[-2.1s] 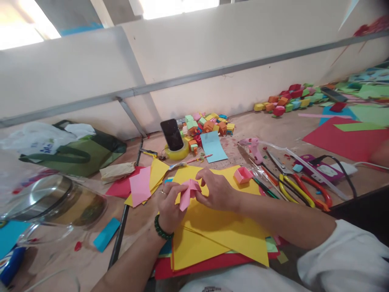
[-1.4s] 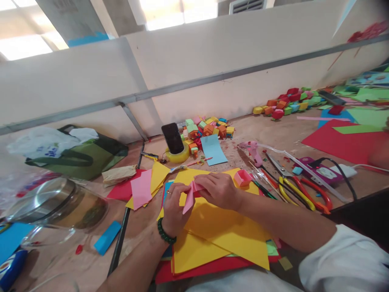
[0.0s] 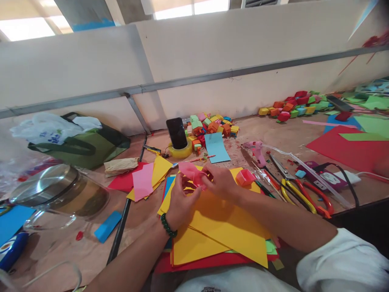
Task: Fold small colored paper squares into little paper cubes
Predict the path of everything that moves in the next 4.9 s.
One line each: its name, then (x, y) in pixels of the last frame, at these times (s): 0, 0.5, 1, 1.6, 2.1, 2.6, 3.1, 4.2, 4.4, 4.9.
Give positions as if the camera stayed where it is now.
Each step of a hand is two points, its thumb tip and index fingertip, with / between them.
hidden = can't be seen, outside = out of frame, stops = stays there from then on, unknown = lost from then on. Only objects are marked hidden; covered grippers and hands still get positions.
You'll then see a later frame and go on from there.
pink folded paper cube: (192, 174) (197, 182) (193, 177) (199, 184) (199, 185) (196, 185) (198, 187) (196, 187) stops
left hand: (199, 185)/(192, 178) (195, 184)/(194, 178) (199, 183)/(196, 181) (197, 185)/(200, 181) (195, 188)/(201, 184) (190, 185)/(190, 192) (192, 188)/(199, 191) (194, 184)/(196, 183) (196, 184)/(197, 184) (192, 183)/(197, 184)
right hand: (203, 175)/(203, 177) (199, 182)/(198, 175) (200, 179)/(202, 178) (199, 182)/(197, 182) (199, 184)/(197, 186) (204, 182)/(200, 182) (202, 185)/(201, 182) (197, 182)/(198, 183) (198, 181)/(199, 183) (201, 181)/(198, 178)

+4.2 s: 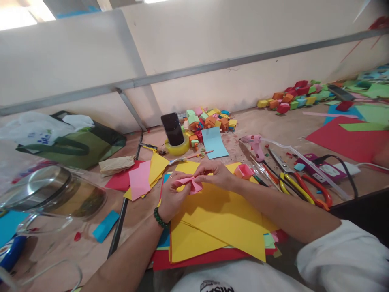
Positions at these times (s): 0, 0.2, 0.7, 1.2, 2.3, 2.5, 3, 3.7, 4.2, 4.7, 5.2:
pink folded paper cube: (193, 184) (194, 186) (192, 186) (192, 187) (190, 179) (190, 176) (195, 178) (193, 184) (194, 191) (190, 194) (190, 198)
left hand: (191, 181)/(192, 180) (193, 182)/(194, 181) (189, 181)/(194, 181) (189, 182)/(192, 180) (193, 179)/(186, 178) (194, 177)/(188, 177) (193, 179)/(192, 174) (194, 183)/(190, 181) (193, 191)/(189, 193) (190, 192)/(189, 195) (184, 195)/(188, 200)
right hand: (193, 179)/(195, 180) (194, 179)/(196, 181) (197, 178)/(195, 176) (195, 179)/(195, 176) (200, 176)/(197, 177) (200, 176)/(199, 175) (190, 181)/(197, 177) (199, 179)/(196, 178) (202, 179)/(198, 181) (204, 186)/(196, 189) (194, 181)/(191, 181)

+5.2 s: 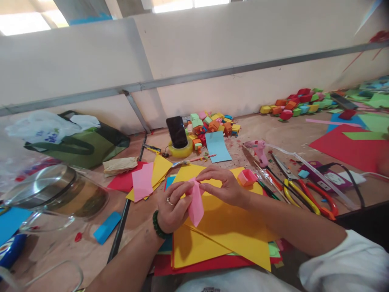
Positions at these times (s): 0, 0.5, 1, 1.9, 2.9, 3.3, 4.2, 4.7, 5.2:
pink folded paper cube: (195, 201) (191, 194) (191, 197) (196, 202) (193, 200) (191, 199) (194, 200) stops
left hand: (189, 198)/(193, 203) (190, 190)/(185, 193) (189, 193)/(185, 197) (191, 196)/(190, 202) (191, 195)/(188, 198) (193, 192)/(187, 194) (197, 198)/(192, 200) (196, 199)/(194, 198) (195, 198)/(191, 197)
right hand: (200, 184)/(196, 184) (203, 188)/(200, 185) (205, 192)/(199, 186) (198, 188)/(201, 187) (199, 188)/(198, 185) (200, 189)/(198, 183) (202, 193)/(203, 196) (204, 193)/(203, 196) (206, 187)/(203, 189)

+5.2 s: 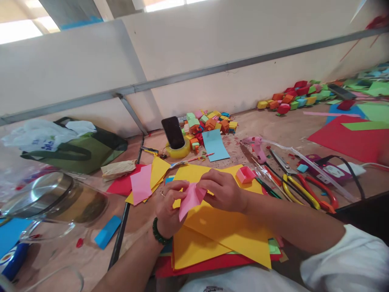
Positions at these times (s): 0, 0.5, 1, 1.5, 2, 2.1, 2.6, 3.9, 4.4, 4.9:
pink folded paper cube: (191, 199) (192, 199) (193, 203) (190, 191) (193, 188) (191, 188) (191, 185) (188, 187) (187, 191) (190, 190)
left hand: (192, 199)/(187, 199) (193, 202)/(189, 201) (193, 198)/(192, 202) (191, 187)/(188, 191) (192, 191)/(192, 190) (190, 187)/(192, 189) (191, 186)/(188, 187) (190, 183)/(191, 180) (188, 187)/(191, 182) (190, 185)/(194, 187)
right hand: (202, 188)/(199, 190) (203, 189)/(200, 193) (201, 189)/(198, 191) (198, 190)/(194, 193) (198, 186)/(195, 190) (197, 184)/(195, 184) (192, 185)/(197, 174) (191, 185)/(193, 182) (192, 186)/(191, 181) (193, 183)/(195, 182)

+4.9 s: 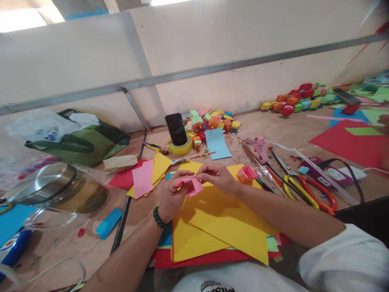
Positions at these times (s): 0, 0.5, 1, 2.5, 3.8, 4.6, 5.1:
pink folded paper cube: (192, 186) (192, 187) (196, 191) (198, 190) stops
left hand: (192, 180)/(195, 183) (197, 183)/(200, 189) (199, 187)/(199, 194) (193, 185)/(201, 185) (203, 202)/(200, 168) (205, 196)/(202, 169) (198, 181)/(206, 175)
right hand: (196, 179)/(197, 178) (194, 183)/(194, 178) (195, 184)/(198, 186) (193, 186)/(198, 184) (205, 182)/(203, 184) (205, 181)/(197, 182) (202, 182)/(198, 182)

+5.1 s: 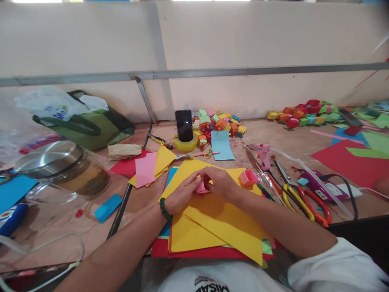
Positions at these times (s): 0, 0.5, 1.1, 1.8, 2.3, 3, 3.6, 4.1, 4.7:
pink folded paper cube: (202, 187) (198, 178) (199, 180) (198, 181) (198, 183) (197, 180) (201, 174) (199, 180) hidden
left hand: (203, 177)/(210, 173) (195, 169)/(201, 167) (197, 171)/(204, 169) (195, 170)/(203, 169) (195, 170)/(202, 168) (197, 173)/(205, 173) (200, 176)/(203, 166) (198, 173)/(204, 170) (198, 177)/(198, 168)
right hand: (204, 180)/(200, 179) (196, 185)/(202, 185) (197, 188)/(201, 191) (199, 185)/(199, 189) (199, 187)/(200, 189) (204, 183)/(200, 187) (202, 181)/(205, 186) (195, 184)/(197, 189) (223, 169)/(224, 170)

